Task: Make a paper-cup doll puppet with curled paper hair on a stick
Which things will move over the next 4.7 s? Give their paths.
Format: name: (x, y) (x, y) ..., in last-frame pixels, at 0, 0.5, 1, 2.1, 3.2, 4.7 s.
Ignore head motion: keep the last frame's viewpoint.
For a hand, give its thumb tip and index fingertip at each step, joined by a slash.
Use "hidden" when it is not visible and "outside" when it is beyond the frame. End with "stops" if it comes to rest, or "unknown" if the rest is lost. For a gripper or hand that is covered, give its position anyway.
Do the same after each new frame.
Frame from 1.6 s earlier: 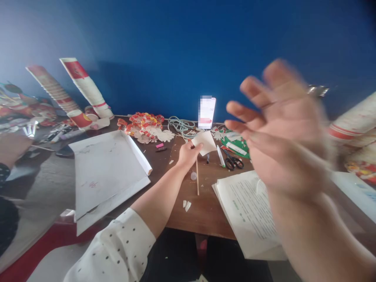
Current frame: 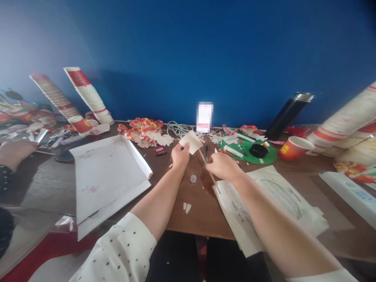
small white paper piece: (192, 142) (193, 150) (196, 157) (201, 160) (200, 161) (199, 157)
thin wooden stick: (210, 172) (248, 161) hidden hidden (250, 161) (250, 161)
black pen: (207, 154) (207, 154) (207, 154) (207, 154) (207, 159) (214, 163)
left hand: (188, 143)/(188, 148) (190, 151)/(190, 150) (192, 155)/(188, 147) (194, 154)/(193, 151) (191, 156)/(190, 148) (191, 155)/(189, 149)
right hand: (210, 165)/(211, 168) (244, 157)/(249, 157) (234, 145)/(233, 145) (227, 148)/(228, 148) (214, 155)/(208, 156) (217, 159)/(211, 161)

